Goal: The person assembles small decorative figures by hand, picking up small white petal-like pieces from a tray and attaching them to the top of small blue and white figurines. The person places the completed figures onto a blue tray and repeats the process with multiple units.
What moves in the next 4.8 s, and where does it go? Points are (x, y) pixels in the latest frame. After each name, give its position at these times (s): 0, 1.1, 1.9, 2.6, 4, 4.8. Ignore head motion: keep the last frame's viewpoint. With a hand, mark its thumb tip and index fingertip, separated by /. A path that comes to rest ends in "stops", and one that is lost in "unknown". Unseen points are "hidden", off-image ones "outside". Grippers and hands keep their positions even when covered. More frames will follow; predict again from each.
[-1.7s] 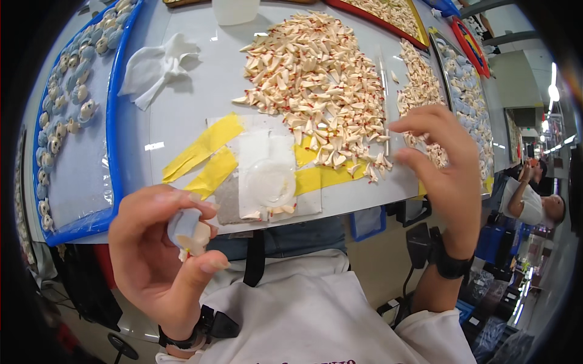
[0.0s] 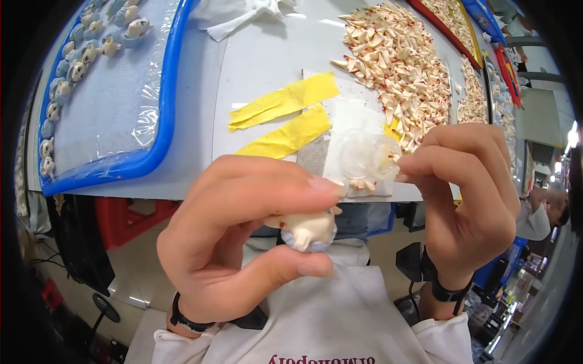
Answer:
blue-haired doll head: (308, 229) (395, 229) hidden hidden hidden hidden
blue-haired doll head: hidden hidden hidden (57, 97) (271, 190) (295, 182)
cream ear piece with red tip: (396, 161) (404, 227) hidden hidden hidden hidden
left hand: (328, 281)/(305, 191) (383, 256)/(399, 227) (92, 104)/(91, 65) (58, 103)/(55, 92) (295, 216)/(298, 184) (321, 225)/(323, 164)
right hand: (418, 163)/(424, 157) (397, 264)/(401, 201) (480, 182)/(485, 166) (477, 167)/(481, 161) (484, 149)/(485, 143) (502, 159)/(497, 153)

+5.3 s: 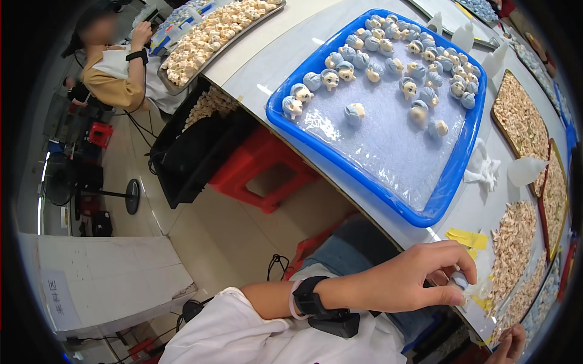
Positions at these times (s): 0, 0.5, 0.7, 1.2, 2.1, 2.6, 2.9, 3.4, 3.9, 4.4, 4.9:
blue-haired doll head: (459, 280) (456, 282) (450, 274) (451, 286) (454, 315) (454, 327) (443, 272) (445, 275) (446, 281) (449, 284) (453, 289)
cream ear piece with red tip: hidden hidden (501, 339) (492, 298) (461, 336) (463, 329) (443, 279) (445, 283) (446, 288) (449, 291) (453, 295)
cream ear piece with red tip: hidden hidden hidden hidden hidden hidden hidden (516, 280) (516, 286) (515, 293) (515, 302)
left hand: (460, 302)/(470, 279) (456, 303)/(468, 278) (445, 290)/(459, 266) (447, 310)/(457, 276) (445, 332)/(469, 305) (447, 336)/(472, 309) (440, 299)/(456, 258) (439, 295)/(461, 265) (439, 302)/(461, 267) (441, 310)/(461, 271) (446, 329)/(462, 273)
right hand: (509, 335)/(512, 331) (508, 339)/(508, 339) (503, 340)/(504, 337) (496, 302)/(504, 295) (455, 334)/(476, 333) (465, 324)/(485, 324) (510, 286)/(516, 276) (519, 287)/(523, 284) (521, 295)/(529, 291) (523, 307)/(525, 300) (519, 304)/(523, 297)

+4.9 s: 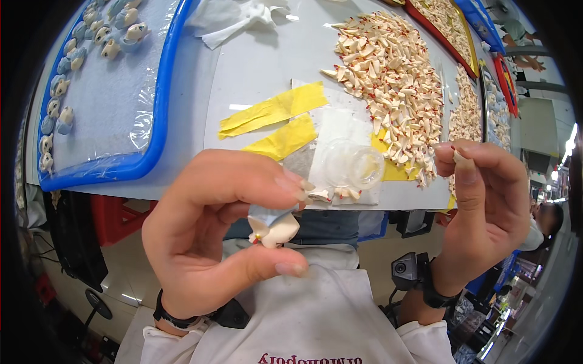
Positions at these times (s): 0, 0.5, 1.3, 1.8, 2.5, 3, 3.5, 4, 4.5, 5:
blue-haired doll head: (272, 224) (276, 218) (283, 224) (330, 250) (478, 203) hidden hidden hidden hidden hidden
blue-haired doll head: (65, 120) (65, 120) (65, 120) (65, 120) (65, 120) (65, 120) (57, 95) hidden (264, 208) (262, 230)
cream ear piece with red tip: (281, 233) (270, 230) (252, 226) (301, 257) hidden hidden hidden hidden hidden hidden
cream ear piece with red tip: (458, 157) (440, 143) (377, 169) (353, 244) hidden hidden hidden hidden hidden hidden
left hand: (321, 288)/(269, 185) (306, 288)/(279, 235) (321, 272)/(273, 188) (356, 324)/(307, 204) (315, 253)/(284, 154) (68, 123)/(64, 95) (63, 128)/(61, 115) (79, 167)/(54, 151) (278, 260)/(247, 184) (291, 280)/(258, 208)
right hand: (470, 158)/(472, 143) (458, 145)/(453, 129) (400, 182)/(406, 171) (355, 247)/(379, 235) (468, 206)/(477, 185) (494, 192)/(498, 180) (474, 161)/(476, 156) (488, 160)/(486, 156) (494, 166)/(491, 158) (429, 173)/(439, 156)

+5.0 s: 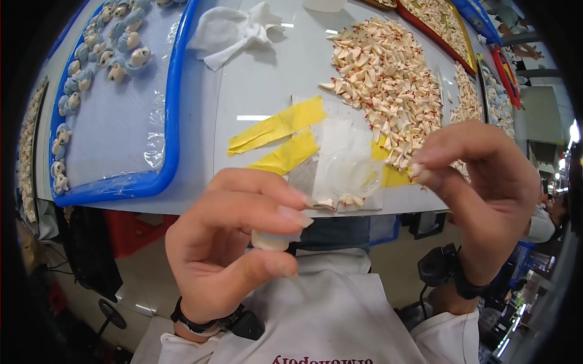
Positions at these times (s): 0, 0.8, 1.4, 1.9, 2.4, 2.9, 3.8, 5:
blue-haired doll head: (273, 238) (337, 250) (316, 247) (252, 209) (296, 253) (296, 243) (322, 251) hidden
cream ear piece with red tip: (415, 170) (361, 277) (335, 251) (258, 222) (280, 259) (288, 261) (302, 264) hidden
cream ear piece with red tip: hidden hidden hidden (432, 120) (390, 176) (381, 177) (342, 256) hidden
left hand: (298, 284)/(267, 219) (347, 297)/(333, 231) (332, 267)/(310, 217) (287, 234)/(233, 176) (326, 287)/(298, 242) (309, 282)/(286, 231) (343, 325)/(301, 231) (73, 99)/(73, 66)
right hand: (429, 177)/(436, 161) (361, 272)/(389, 269) (435, 181)/(448, 180) (448, 116)/(448, 104) (404, 181)/(412, 172) (404, 176)/(405, 173) (354, 249)/(358, 257) (498, 173)/(501, 153)

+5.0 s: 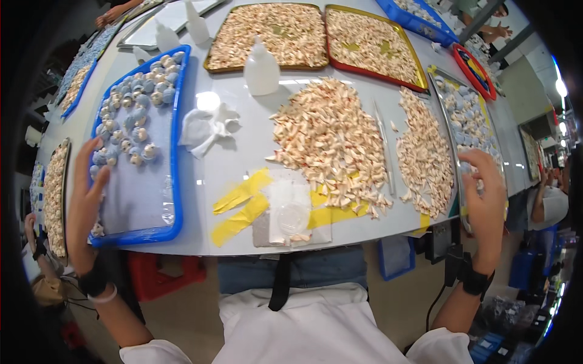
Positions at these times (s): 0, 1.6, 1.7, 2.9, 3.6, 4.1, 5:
blue-haired doll head: hidden (135, 237) (135, 239) (225, 274) (218, 271) (222, 277) (265, 274)
cream ear piece with red tip: hidden hidden hidden hidden hidden (317, 217) (285, 290)
left hand: (105, 171)/(100, 144) (149, 245)/(137, 228) (152, 249)/(139, 232) (234, 290)/(234, 258) (226, 288)/(215, 256) (239, 300)/(222, 262) (273, 301)/(262, 250)
right hand: (469, 182)/(467, 160) (456, 170)/(454, 165) (456, 170)/(454, 165) (446, 184)/(446, 175) (437, 183)/(440, 180) (331, 215)/(332, 207) (283, 292)/(296, 280)

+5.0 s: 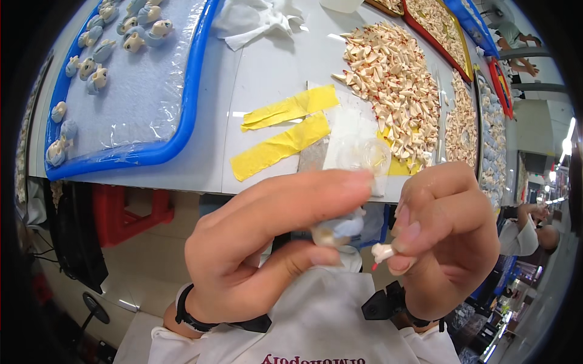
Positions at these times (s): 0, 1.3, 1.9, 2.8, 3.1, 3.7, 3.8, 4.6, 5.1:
blue-haired doll head: (338, 227) (292, 205) (283, 200) (309, 217) (333, 219) (346, 237) (350, 235) (490, 202) hidden
cream ear piece with red tip: (382, 253) (305, 211) (292, 209) (287, 213) (307, 223) (325, 243) (328, 239) hidden hidden
cream ear piece with red tip: hidden hidden hidden (387, 166) (386, 160) (362, 234) (363, 231) hidden hidden
left hand: (340, 269)/(342, 189) (318, 231)/(288, 174) (318, 231)/(275, 162) (332, 260)/(321, 203) (352, 268)/(325, 188) (361, 286)/(337, 202) (359, 269)/(341, 204) (70, 77)/(79, 45) (152, 49)/(176, 13)
right hand: (375, 257)/(405, 239) (431, 120)/(428, 106) (467, 161)/(466, 148) (404, 169)/(408, 163) (400, 169)/(412, 162) (364, 236)/(382, 228) (368, 248)/(397, 219) (491, 207)/(495, 196) (474, 172)/(476, 167)

